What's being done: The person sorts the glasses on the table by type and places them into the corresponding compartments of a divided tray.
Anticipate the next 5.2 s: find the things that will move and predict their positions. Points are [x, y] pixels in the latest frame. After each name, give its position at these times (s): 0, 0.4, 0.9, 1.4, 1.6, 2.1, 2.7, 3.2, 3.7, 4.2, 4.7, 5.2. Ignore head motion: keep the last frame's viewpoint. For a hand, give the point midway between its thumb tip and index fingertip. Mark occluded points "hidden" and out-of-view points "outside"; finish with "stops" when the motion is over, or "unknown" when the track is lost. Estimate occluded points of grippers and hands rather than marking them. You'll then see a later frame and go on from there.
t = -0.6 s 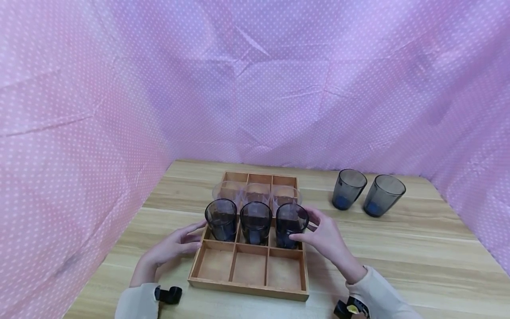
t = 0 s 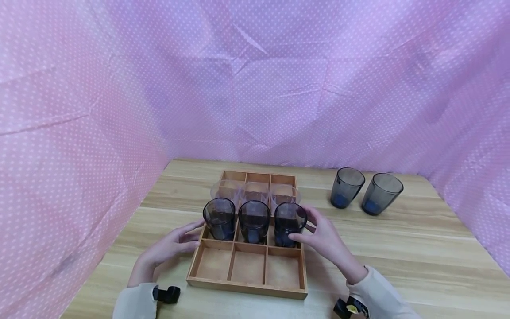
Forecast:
smoky gray glass: [347, 188] [347, 188] [347, 188] [347, 188] [347, 188] [347, 188] [347, 188] [345, 188] [346, 189] [346, 195] [346, 213] [338, 228]
right hand: [294, 221] [304, 217] [330, 206] [344, 204] [348, 202] [357, 192] [355, 183] [352, 181] [352, 182] [354, 188] [358, 208] [346, 224]

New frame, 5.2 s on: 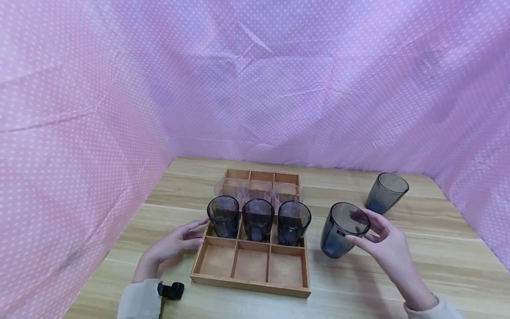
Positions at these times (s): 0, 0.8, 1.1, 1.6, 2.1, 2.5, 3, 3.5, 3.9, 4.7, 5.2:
smoky gray glass: [344, 229] [308, 243] [291, 244] [260, 241] [233, 239] [220, 240] [216, 245] [215, 251] stops
right hand: [352, 225] [315, 236] [296, 236] [263, 234] [234, 233] [220, 234] [215, 242] [213, 249] [214, 252] [248, 246] [274, 248]

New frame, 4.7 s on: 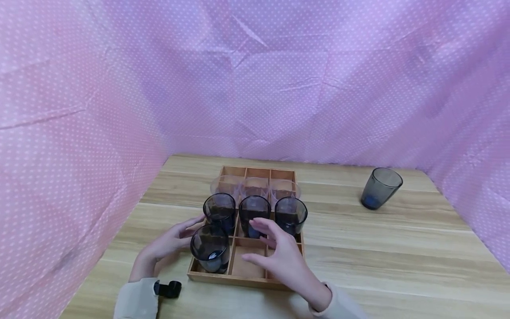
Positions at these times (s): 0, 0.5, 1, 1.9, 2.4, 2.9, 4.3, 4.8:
smoky gray glass: [380, 189] [380, 189] [380, 189] [380, 189] [380, 189] [380, 189] [378, 193] [368, 204]
right hand: [243, 240] [270, 241] [309, 234] [380, 227] [388, 209] [392, 193] [385, 186] [377, 199]

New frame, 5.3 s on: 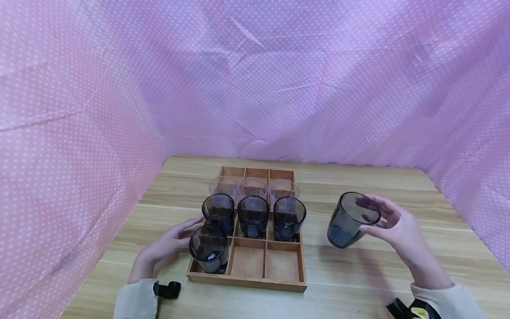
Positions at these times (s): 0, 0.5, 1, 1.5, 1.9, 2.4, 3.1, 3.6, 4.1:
smoky gray glass: [351, 220] [320, 233] [288, 242] [265, 243] [254, 244] [251, 250] stops
right hand: [362, 214] [327, 226] [294, 234] [268, 238] [256, 240] [252, 247] [250, 250] [248, 250] [288, 246]

